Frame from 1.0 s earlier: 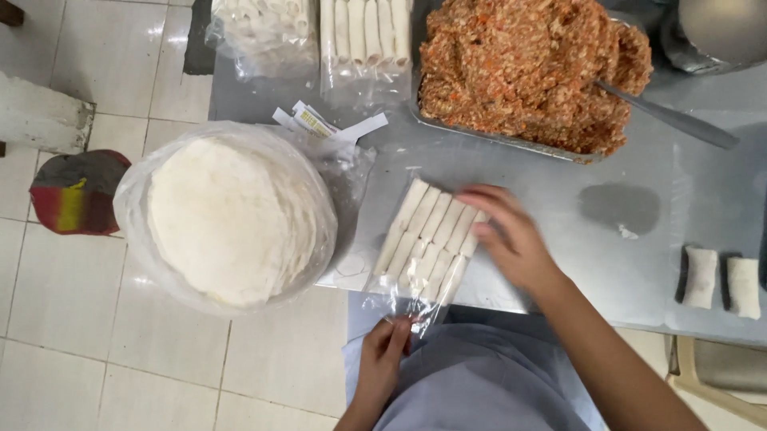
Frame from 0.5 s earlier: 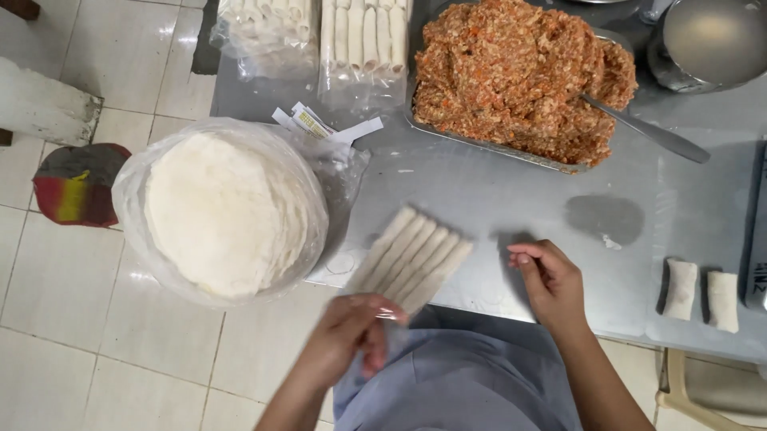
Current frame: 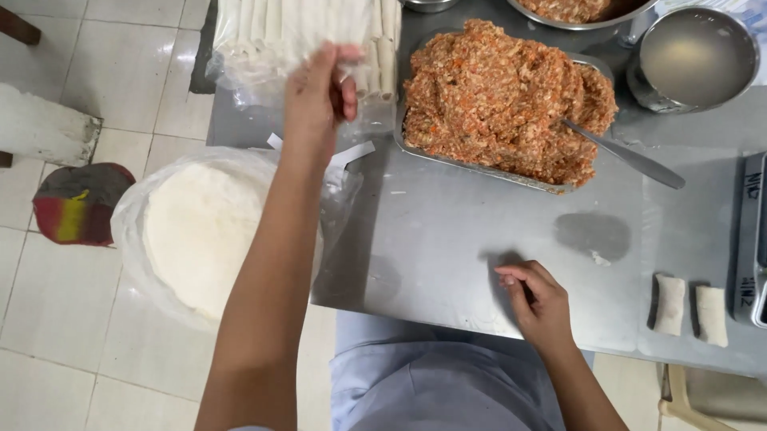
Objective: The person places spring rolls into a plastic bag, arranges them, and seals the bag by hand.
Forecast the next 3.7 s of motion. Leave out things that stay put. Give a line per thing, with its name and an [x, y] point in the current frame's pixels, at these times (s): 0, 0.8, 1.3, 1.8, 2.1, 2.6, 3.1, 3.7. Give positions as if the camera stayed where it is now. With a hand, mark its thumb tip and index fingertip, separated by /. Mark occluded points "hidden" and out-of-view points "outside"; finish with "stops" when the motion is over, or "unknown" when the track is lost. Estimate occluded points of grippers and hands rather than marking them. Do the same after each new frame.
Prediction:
clear plastic bag of spring rolls: [333, 34] [339, 50] stops
white paper label strip: [350, 154] [405, 222] [444, 270] [506, 341] [517, 350] [497, 263] stops
left hand: [325, 51]/[360, 60] [341, 155]/[335, 152] [439, 257]/[447, 261] [512, 352]/[520, 356] [515, 357]/[522, 365] [497, 261]/[503, 257] [460, 241]/[470, 227] [397, 223]/[403, 206]
right hand: [508, 279]/[496, 272] [510, 277]/[495, 273] [457, 284]/[446, 276] [503, 363]/[494, 370] [509, 374]/[504, 382] [586, 358]/[571, 336] outside/[731, 402] [658, 262]/[673, 226]

